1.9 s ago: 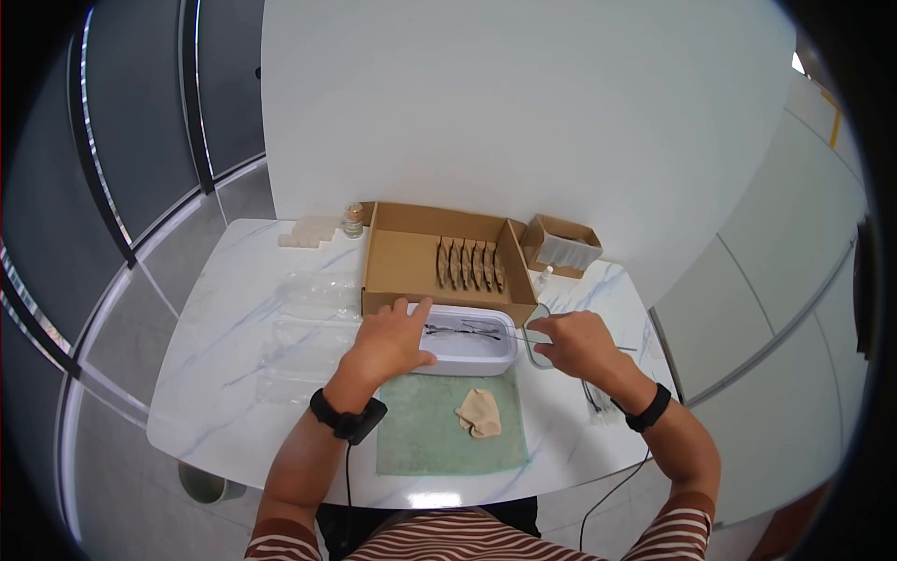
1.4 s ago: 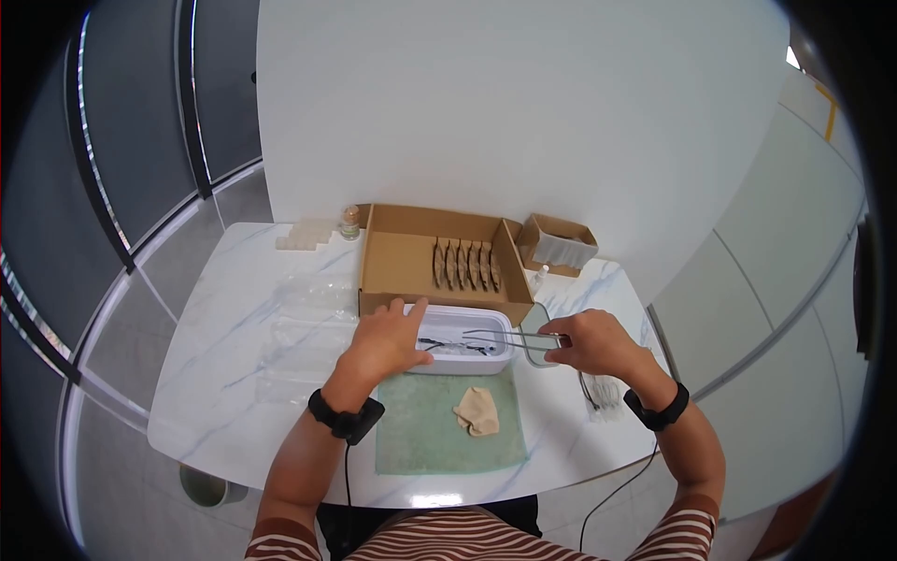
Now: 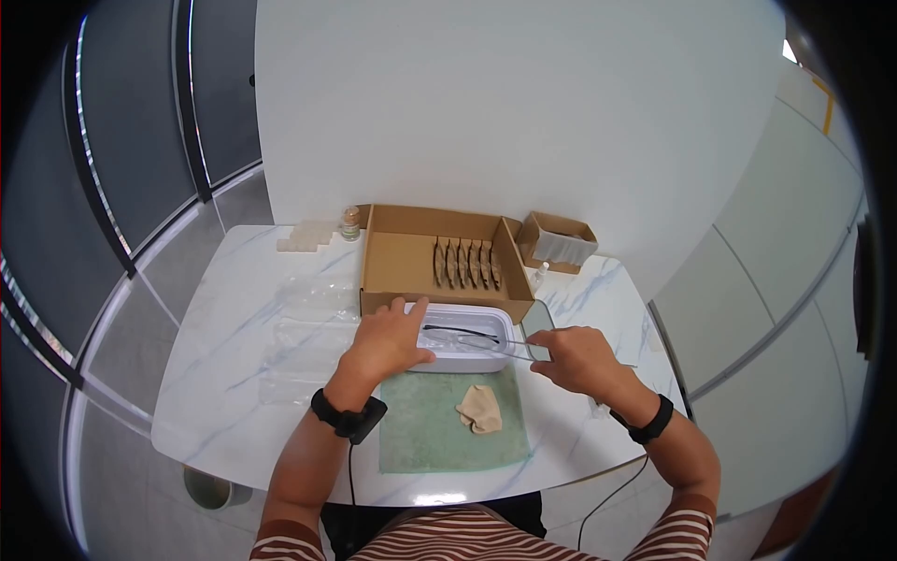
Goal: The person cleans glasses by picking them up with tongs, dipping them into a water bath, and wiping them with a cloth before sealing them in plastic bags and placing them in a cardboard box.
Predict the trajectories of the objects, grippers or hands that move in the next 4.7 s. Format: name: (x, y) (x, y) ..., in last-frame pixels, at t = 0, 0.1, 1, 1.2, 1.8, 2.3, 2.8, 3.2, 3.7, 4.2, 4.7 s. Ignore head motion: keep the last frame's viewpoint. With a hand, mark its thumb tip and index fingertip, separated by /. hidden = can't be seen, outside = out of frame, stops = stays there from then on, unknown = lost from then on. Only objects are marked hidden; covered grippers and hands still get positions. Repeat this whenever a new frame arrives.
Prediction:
long metal tongs: (544, 355) (543, 353) (539, 341) (538, 341) (540, 333) (539, 325) (524, 320) (529, 320) (541, 313) (536, 315) (536, 339)
right hand: (538, 367)/(533, 344) (543, 367)/(538, 343) (543, 354)/(538, 336) (540, 356)/(532, 341) (543, 350)/(539, 328) (537, 341)/(532, 321) (520, 335)/(513, 316) (530, 334)/(522, 312) (542, 329)/(532, 311) (535, 328)/(525, 312) (531, 349)/(528, 334)

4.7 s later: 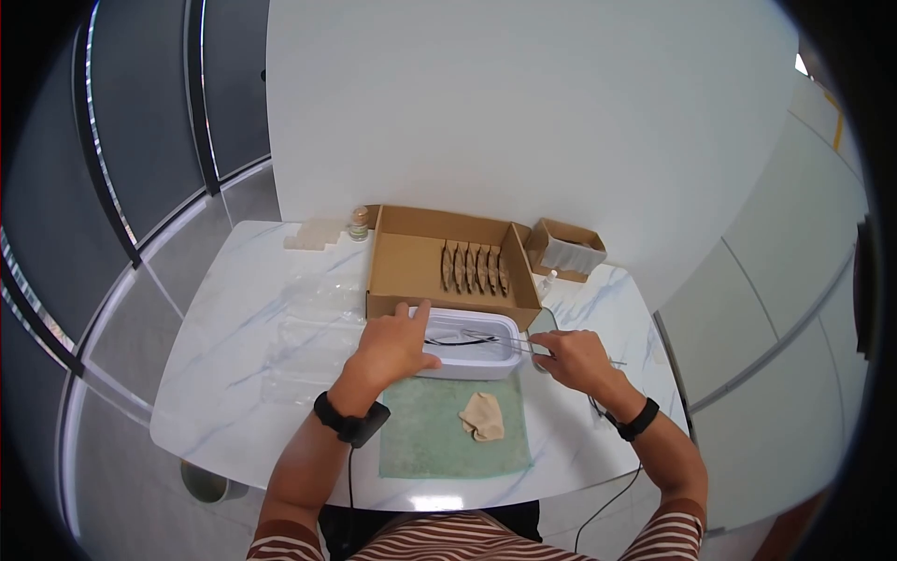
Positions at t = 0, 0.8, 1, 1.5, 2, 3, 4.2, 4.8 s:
long metal tongs: (542, 349) (554, 345) (553, 349) (556, 333) (548, 399) (584, 371) (561, 369) (561, 369)
black-armed eyeglasses: (461, 339) (484, 300) (482, 308) (494, 300) (458, 404) (445, 408) (466, 409) (455, 401)
beige wiping cloth: (482, 417) (482, 417) (482, 417) (482, 417) (482, 417) (482, 417) (476, 417) (500, 412)
left hand: (435, 365)/(423, 303) (432, 365)/(415, 299) (433, 365)/(415, 299) (432, 364)/(415, 304) (383, 328)/(374, 299) (431, 283)/(428, 282) (424, 409)/(423, 407) (411, 408)/(410, 404)
right hand: (537, 359)/(534, 343) (551, 362)/(554, 343) (554, 364)/(556, 344) (566, 357)/(569, 337) (550, 412)/(546, 391) (577, 376)/(581, 363) (487, 436)/(479, 420) (514, 422)/(511, 411)

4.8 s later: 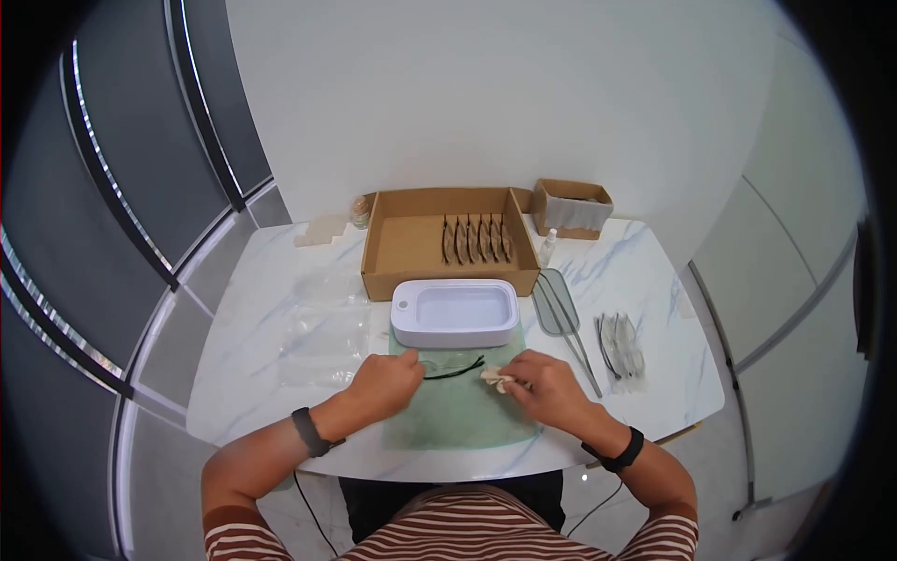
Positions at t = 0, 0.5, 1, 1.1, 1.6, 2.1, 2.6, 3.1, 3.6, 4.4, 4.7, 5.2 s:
black-armed eyeglasses: (446, 369) (467, 389) (446, 400) (445, 401) (445, 411) (447, 392) (451, 381) (443, 389) (463, 382) (475, 343) (473, 343) (485, 342)
beige wiping cloth: (496, 379) (460, 393) (496, 354) (493, 360) (452, 394) (471, 433) (501, 405) (501, 406) (501, 406) (500, 407) (501, 409) (475, 375)
left hand: (409, 380)/(409, 375) (452, 412)/(450, 409) (441, 423)/(438, 422) (442, 426)/(438, 426) (446, 378)/(456, 379) (426, 377)/(421, 373) (428, 390)/(415, 388) (420, 392)/(424, 391) (432, 409)/(427, 402) (460, 360)/(460, 357) (460, 353)/(462, 355) (464, 361)/(469, 361)
right hand: (508, 387)/(504, 376) (483, 402)/(466, 391) (511, 364)/(502, 353) (509, 370)/(501, 358) (472, 399)/(459, 390) (489, 438)/(474, 437) (506, 399)/(494, 386) (465, 384)/(466, 376) (499, 353)/(494, 354) (511, 404)/(498, 386) (516, 417)/(502, 405) (484, 386)/(478, 374)

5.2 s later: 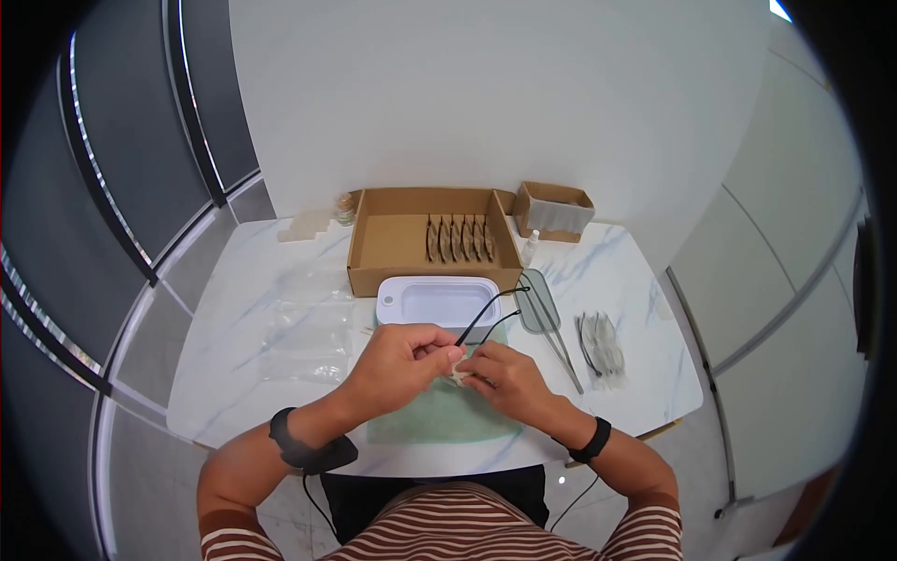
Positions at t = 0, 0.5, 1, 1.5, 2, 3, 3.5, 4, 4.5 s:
black-armed eyeglasses: (476, 332) (465, 350) (485, 354) (478, 359) (461, 359) (454, 378) (448, 385) stops
beige wiping cloth: (461, 369) (500, 325) (494, 368) (496, 333) (535, 330) (464, 369) (440, 382) (435, 391) (467, 392)
left hand: (454, 352)/(457, 353) (451, 362)/(454, 364) (463, 364)/(457, 350) (458, 370)/(454, 363) (433, 376)/(432, 369) (420, 397)/(422, 390) (422, 403)/(418, 395) (420, 402)/(415, 395) (411, 387)/(409, 383)
right hand: (470, 381)/(464, 368) (508, 339)/(506, 330) (508, 365)/(500, 357) (516, 337)/(503, 322) (557, 331)/(550, 314) (481, 393)/(470, 384) (456, 413)/(437, 395) (454, 423)/(429, 404) (481, 398)/(475, 387)

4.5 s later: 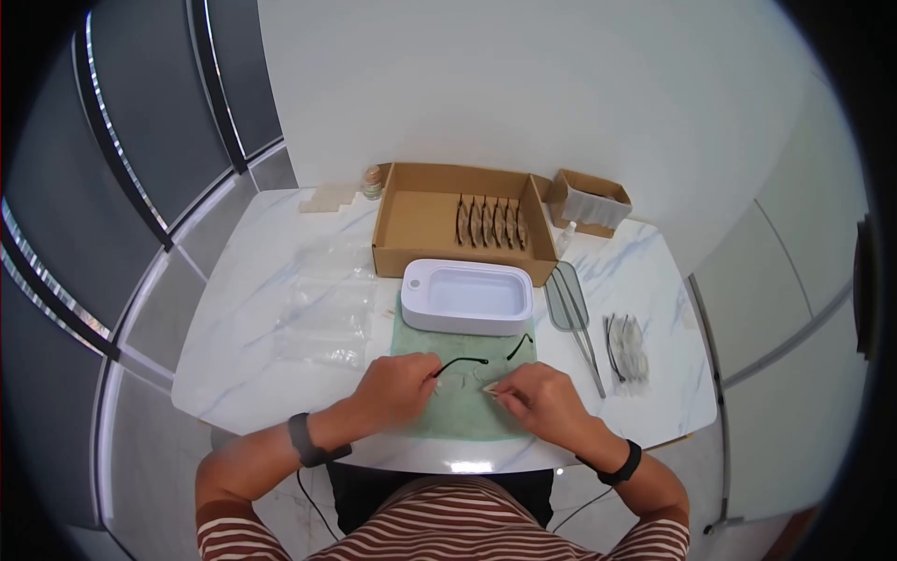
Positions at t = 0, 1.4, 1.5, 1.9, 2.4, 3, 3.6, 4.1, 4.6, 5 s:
black-armed eyeglasses: (469, 376) (465, 375) (462, 376) (470, 371) (481, 369) (479, 363) (471, 341) (479, 361) (448, 300) (442, 192)
beige wiping cloth: (492, 390) hidden hidden hidden (536, 339) (495, 345) (456, 383) (502, 330) (487, 377) (491, 384)
left hand: (433, 380)/(431, 375) (438, 373)/(442, 368) (436, 366)/(439, 361) (450, 383)/(448, 374) (478, 386)/(469, 401) (477, 382)/(477, 391) (467, 355)/(474, 366) (477, 377)/(476, 390) (438, 325)/(435, 316) (436, 204)/(431, 207)
right hand: (505, 397)/(500, 386) (500, 405)/(490, 356) (497, 405)/(486, 357) (500, 406)/(496, 374) (546, 371)/(546, 340) (513, 394)/(495, 363) (489, 426)/(462, 408) (522, 349)/(513, 326) (507, 394)/(494, 383) (517, 220)/(501, 212)

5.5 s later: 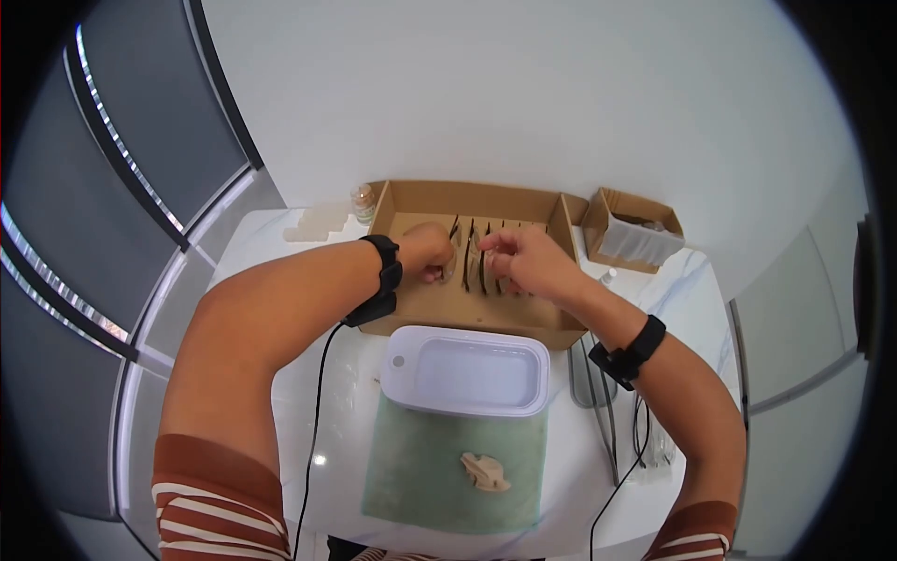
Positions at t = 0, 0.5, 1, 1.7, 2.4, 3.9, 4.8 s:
eyeglasses in a clear plastic bag: (642, 432) (642, 432) (642, 432) (653, 436) (641, 439) (450, 331) (442, 344)
left hand: (441, 262)/(440, 272) (451, 270)/(445, 280) (483, 196)/(470, 201) (640, 423)/(651, 419) (641, 413)/(644, 403) (372, 303)/(383, 312) (379, 311)/(390, 318)
right hand: (493, 262)/(484, 251) (497, 267)/(491, 257) (633, 258)/(619, 248) (650, 477)/(663, 472) (685, 458)/(679, 462) (521, 362)/(511, 348) (512, 373)/(502, 346)

